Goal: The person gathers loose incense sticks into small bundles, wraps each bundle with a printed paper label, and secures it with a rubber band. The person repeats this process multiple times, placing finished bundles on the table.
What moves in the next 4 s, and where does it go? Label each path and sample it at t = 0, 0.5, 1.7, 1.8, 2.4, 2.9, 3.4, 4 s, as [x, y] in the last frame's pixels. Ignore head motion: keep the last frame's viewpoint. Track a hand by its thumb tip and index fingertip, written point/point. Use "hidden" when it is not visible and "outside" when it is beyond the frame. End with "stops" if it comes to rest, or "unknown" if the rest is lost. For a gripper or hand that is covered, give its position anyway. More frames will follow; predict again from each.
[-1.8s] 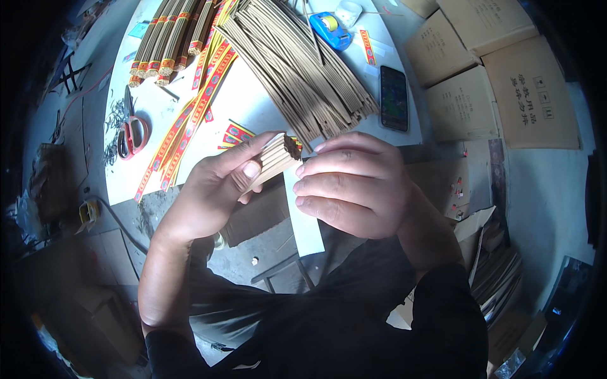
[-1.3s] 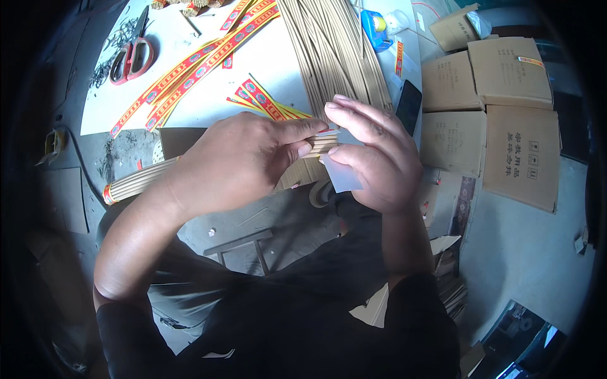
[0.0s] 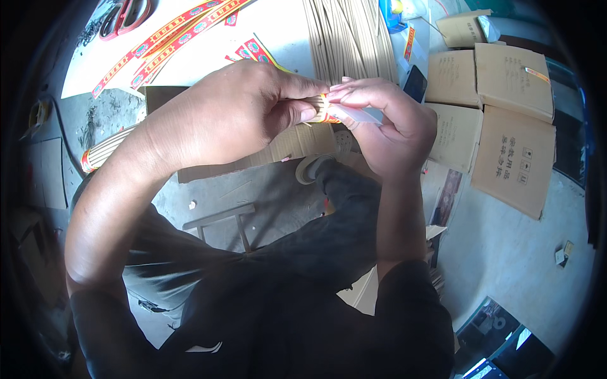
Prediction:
bundle of incense sticks: [128, 138] [147, 127] [317, 98] [319, 99] [318, 101] [325, 105] [179, 98] [182, 92]
red and yellow printed paper label: [349, 113] [341, 95] [344, 96] [344, 97] [344, 101] [355, 107] [340, 96] [334, 93]
right hand: [338, 103]/[348, 101] [330, 104]/[354, 81] [347, 95]/[361, 74] [346, 95]/[360, 74] [361, 98]/[360, 74] [370, 101]/[375, 79] [340, 98]/[352, 65] [337, 93]/[343, 74]

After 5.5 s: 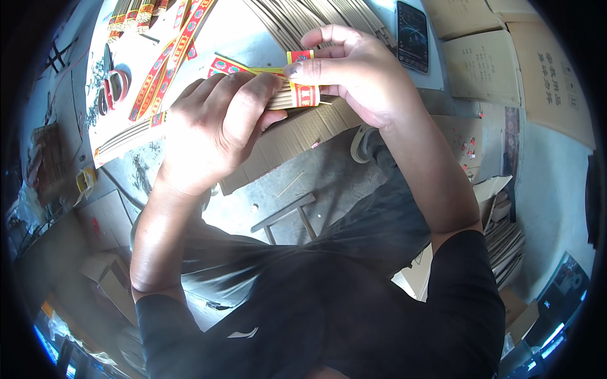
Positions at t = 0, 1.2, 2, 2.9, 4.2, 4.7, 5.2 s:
bundle of incense sticks: [159, 121] [164, 130] [204, 146] [222, 165] [249, 150] [269, 99] [264, 79]
red and yellow printed paper label: [303, 81] [314, 73] [261, 38] [297, 65] [304, 78] [304, 71] [285, 61]
left hand: [283, 114]/[274, 76] [276, 101]/[303, 60] [181, 60]/[265, 51] [242, 74]/[290, 98] [273, 72]/[299, 102] [290, 102]/[305, 82] [281, 80]/[282, 74]
right hand: [297, 66]/[299, 46] [309, 38]/[301, 37] [313, 51]/[308, 32] [315, 85]/[331, 63] [317, 76]/[321, 71] [318, 84]/outside [300, 57]/outside

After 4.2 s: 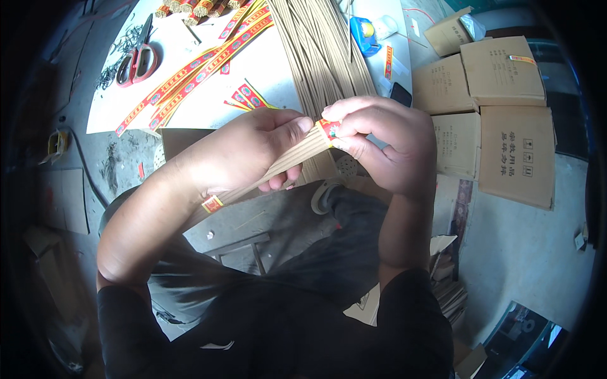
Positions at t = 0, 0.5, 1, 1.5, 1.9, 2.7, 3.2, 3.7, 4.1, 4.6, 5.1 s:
bundle of incense sticks: [270, 171] [300, 137] [298, 120] [223, 104] [240, 94] [224, 81] stops
red and yellow printed paper label: [330, 131] [333, 126] [317, 113] [242, 29] [259, 20] [244, 1] [248, 4] [249, 2] [247, 3] [248, 4] [252, 4]
left hand: [311, 118]/[313, 147] [322, 145]/[326, 133] [315, 127]/[308, 121] [227, 26]/[252, 55] [245, 20]/[268, 46] [231, 3]/[257, 29] [229, 6]/[259, 29] outside/[257, 31] [231, 2]/[254, 27] [232, 1]/[256, 28] [237, 4]/[257, 29]
right hand: [341, 133]/[347, 130] [343, 139]/[338, 55] [335, 116]/[333, 50] [430, 93]/[428, 94] [421, 111]/[419, 114] [404, 75]/[400, 76] [372, 43]/[370, 45] [371, 41]/[367, 43] [375, 40]/[371, 42] [375, 42]/[372, 46] [375, 44]/[373, 49]

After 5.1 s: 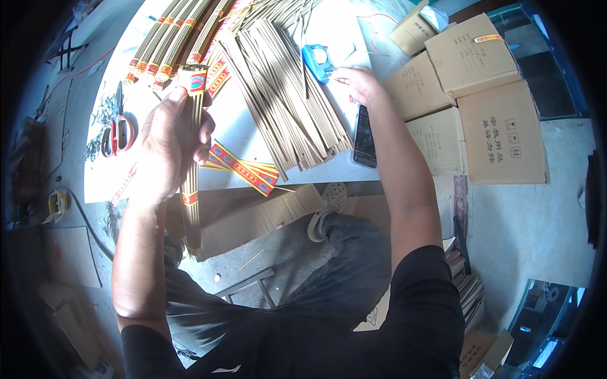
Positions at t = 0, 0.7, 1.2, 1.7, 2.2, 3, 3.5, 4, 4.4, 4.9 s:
bundle of incense sticks: [191, 161] [189, 162] [195, 164] [250, 160] [265, 149] [267, 150] [263, 151] [264, 150] [260, 150] [245, 195]
red and yellow printed paper label: [193, 81] [193, 81] [206, 81] [269, 122] [286, 135] [282, 135] [278, 136] [278, 136] [274, 138] [255, 159]
left hand: [178, 88]/[205, 101] [178, 87]/[206, 103] [187, 85]/[216, 106] [256, 127]/[270, 144] [281, 153]/[277, 159] [282, 157]/[265, 165] [278, 156]/[262, 168] [275, 155]/[269, 165] [267, 153]/[268, 166] [232, 166]/[268, 155]
right hand: [334, 69]/[333, 73] [332, 71]/[332, 74] [348, 73]/[344, 74] [323, 146]/[314, 139] [299, 159]/[301, 147] [300, 148]/[304, 128] [294, 144]/[330, 79] [286, 136]/[303, 88] [284, 143]/[298, 89] [273, 169]/[300, 104]

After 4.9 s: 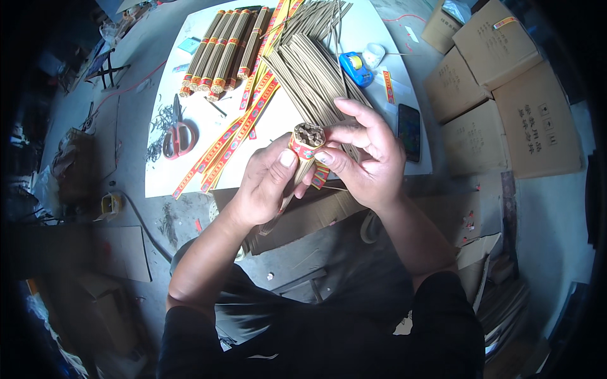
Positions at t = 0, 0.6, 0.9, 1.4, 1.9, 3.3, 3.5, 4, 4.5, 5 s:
bundle of incense sticks: [299, 175] [360, 173] [310, 83] [311, 93] [345, 117] [356, 167] [351, 166] [354, 165] [358, 176] [347, 161]
red and yellow printed paper label: [306, 146] [485, 266] outside [336, 17] [404, 40] [399, 111] [391, 108] [402, 108] [409, 118] [389, 88]
left hand: [288, 149]/[318, 146] [263, 118]/[291, 146] [226, 114]/[246, 132] [240, 117]/[259, 136] [325, 190]/[320, 176] [327, 223]/[323, 215] [323, 219]/[319, 211] [325, 230]/[325, 222] [324, 244]/[317, 237] [320, 255]/[309, 243]
right hand: [322, 153]/[338, 101] [329, 155]/[347, 117] [277, 74]/[285, 53] [267, 87]/[280, 75] [323, 103]/[325, 88] [389, 83]/[384, 75] [380, 82]/[375, 75] [434, 85]/[381, 61] [454, 91]/[395, 63] [407, 109]/[391, 65]

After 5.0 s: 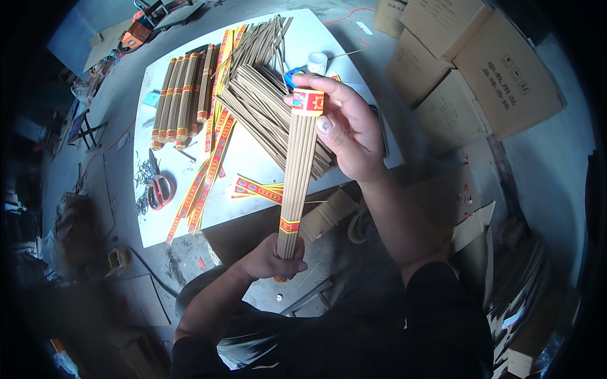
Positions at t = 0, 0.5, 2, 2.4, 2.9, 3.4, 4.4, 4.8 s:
bundle of incense sticks: [297, 180] [300, 178] [312, 190] [311, 192] [316, 179] [323, 178] [324, 174] [323, 170]
red and yellow printed paper label: [307, 102] [310, 101] [339, 108] [338, 110] [345, 105] [357, 111] [358, 105] [350, 99]
left hand: [304, 269]/[292, 261] [308, 263]/[293, 258] [295, 288]/[287, 271] [295, 289]/[288, 271] [311, 256]/[299, 251] [313, 243]/[310, 241] [308, 238]/[302, 226] [310, 237]/[302, 226]
right hand: [327, 117]/[307, 78] [323, 119]/[319, 79] [382, 99]/[309, 99] [356, 107]/[309, 105] [366, 91]/[314, 85] [381, 77]/[343, 122] [373, 79]/[344, 97] [360, 88]/[326, 94]

